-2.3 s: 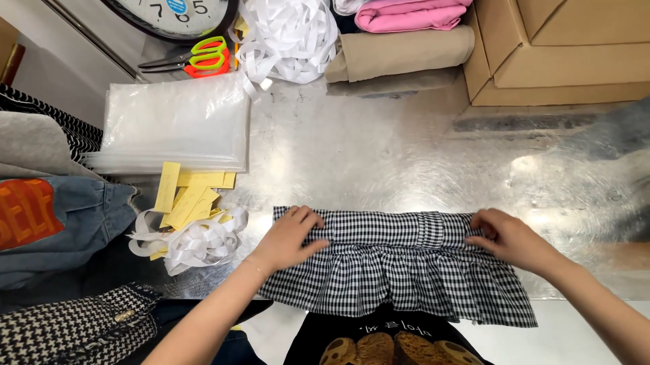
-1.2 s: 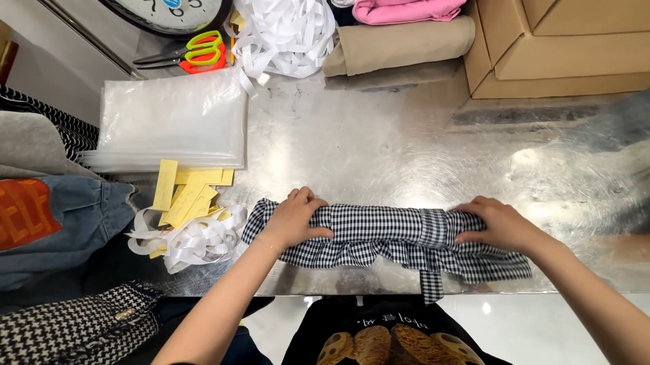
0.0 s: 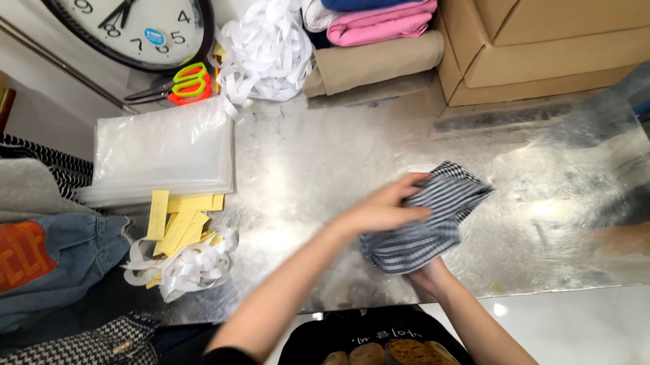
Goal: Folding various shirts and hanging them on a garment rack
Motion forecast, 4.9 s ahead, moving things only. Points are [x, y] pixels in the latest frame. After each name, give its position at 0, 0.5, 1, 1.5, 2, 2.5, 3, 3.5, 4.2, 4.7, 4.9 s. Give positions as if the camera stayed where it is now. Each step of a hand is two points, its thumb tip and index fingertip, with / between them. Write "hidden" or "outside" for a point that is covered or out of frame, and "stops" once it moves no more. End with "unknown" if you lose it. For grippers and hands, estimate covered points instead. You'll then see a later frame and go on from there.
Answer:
black-and-white gingham garment: [427, 218] [438, 192] [399, 181] outside outside outside outside outside hidden hidden hidden
left hand: [431, 221]/[432, 180] [436, 213]/[455, 185] [363, 180]/[324, 175] [329, 20]/[285, 17] outside [353, 78]/[316, 56] [317, 181]/[299, 157] [398, 259]/[398, 238] outside outside outside
right hand: [398, 243]/[389, 237] [479, 217]/[480, 220] [430, 168]/[439, 176] outside outside [458, 70]/[444, 64] [512, 160]/[495, 150] [623, 310]/[596, 286] outside unknown

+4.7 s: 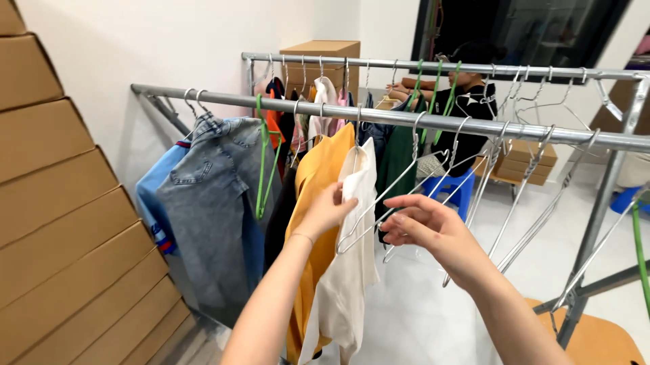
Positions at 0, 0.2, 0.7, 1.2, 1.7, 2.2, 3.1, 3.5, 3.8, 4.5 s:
white short-sleeved shirt: [345, 248] [346, 241] [348, 260] [362, 358] outside outside outside outside outside [338, 320]
silver wire hanger: [356, 147] [354, 145] [340, 222] [419, 351] outside outside outside outside [400, 343] [370, 183]
left hand: [359, 204]/[347, 186] [352, 204]/[348, 198] [360, 305]/[360, 283] outside outside outside outside outside [391, 342]/[413, 347] [338, 257]/[349, 259]
right hand: [395, 219]/[385, 204] [388, 204]/[382, 191] [341, 238]/[348, 238] outside/[399, 334] outside outside outside outside [399, 363]/[393, 311] [373, 182]/[367, 171]

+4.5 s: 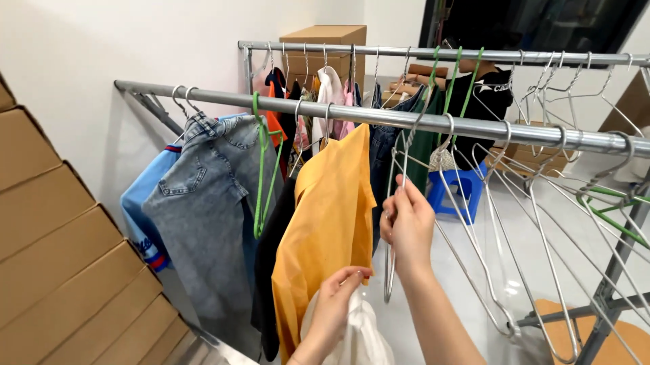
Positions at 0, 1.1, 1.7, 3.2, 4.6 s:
white short-sleeved shirt: [357, 337] outside outside hidden outside
silver wire hanger: [398, 193] [410, 221] hidden hidden hidden
left hand: [359, 272]/[371, 274] outside outside unknown
right hand: [400, 189]/[391, 176] outside outside outside outside

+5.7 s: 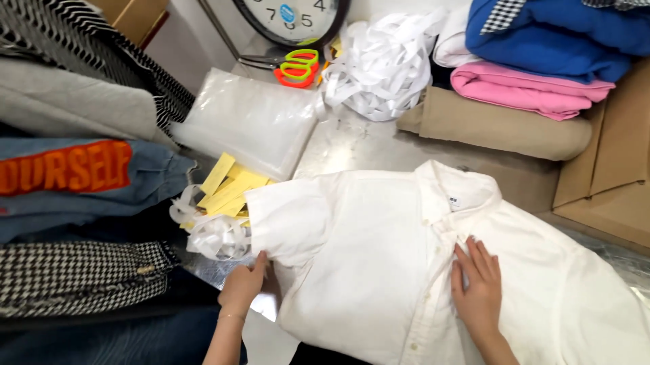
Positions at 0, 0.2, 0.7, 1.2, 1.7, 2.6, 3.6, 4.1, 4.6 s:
white short-sleeved shirt: [432, 274] [431, 276] [440, 292] [430, 292] [437, 294] [429, 277] [415, 309] [416, 332] [416, 313]
left hand: [263, 250]/[259, 283] [268, 238]/[266, 245] [379, 329]/[370, 293] [351, 215]/[330, 198] [345, 212]/[336, 219] [354, 195]/[355, 186] [313, 267]/[338, 257] [337, 275]/[345, 247] [332, 230]/[342, 230]
right hand: [458, 266]/[455, 249] [460, 265]/[457, 248] [490, 282]/[491, 266] outside [620, 349]/[613, 355] [563, 271]/[574, 255] [549, 347]/[541, 338] [520, 343]/[539, 301] [554, 298]/[543, 296]

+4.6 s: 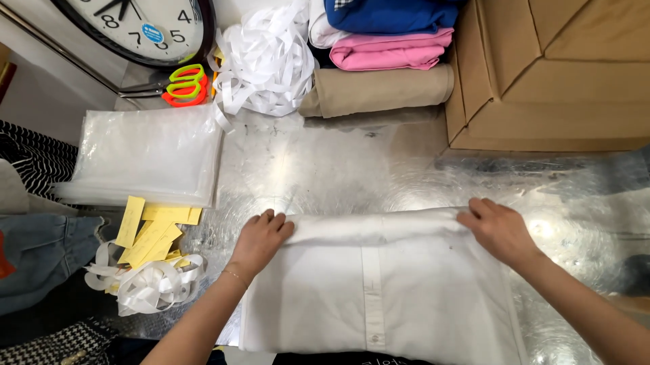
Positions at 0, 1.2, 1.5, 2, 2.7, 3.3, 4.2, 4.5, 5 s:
white short-sleeved shirt: [374, 279] [380, 289] [377, 292] [375, 292] [375, 281] [374, 269] [390, 286] [388, 286] [377, 292]
left hand: [274, 234]/[284, 230] [281, 274]/[284, 255] [283, 262]/[287, 231] [282, 267]/[269, 244] [296, 276]/[284, 258] [266, 283]/[290, 263] [358, 321]/[356, 301] [317, 299]/[307, 260] [340, 303]/[347, 274]
right hand: [473, 218]/[466, 220] [462, 273]/[463, 248] [460, 262]/[457, 235] [459, 269]/[459, 224] [466, 270]/[464, 231] [473, 270]/[460, 256] [445, 310]/[442, 280] [419, 288]/[413, 267] [425, 271]/[403, 268]

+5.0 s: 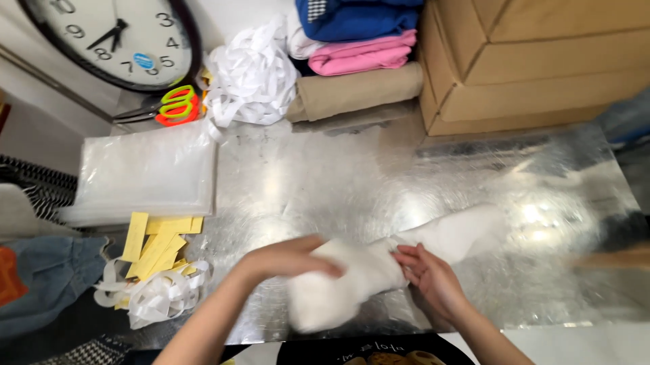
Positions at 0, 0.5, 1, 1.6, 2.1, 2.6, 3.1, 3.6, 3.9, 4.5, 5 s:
white short-sleeved shirt: [376, 269] [474, 232] [435, 227] [386, 221] outside [355, 41] [356, 76] [351, 78] [359, 77] [351, 78] [351, 78]
left hand: [340, 271]/[345, 253] [455, 272]/[478, 229] [407, 279]/[432, 235] [350, 248]/[324, 207] outside [329, 91]/[300, 62] [339, 99]/[324, 90] [331, 98]/[286, 77] [351, 114]/[334, 54] [340, 124]/[312, 79] [376, 157]/[381, 141]
right hand: [419, 247]/[399, 249] [431, 256]/[417, 259] [506, 245]/[510, 249] [431, 211]/[443, 215] outside [414, 43]/[404, 36] [389, 76]/[400, 66] [387, 73]/[395, 73] [382, 122]/[379, 70] [400, 139]/[403, 111] [583, 215]/[570, 204]

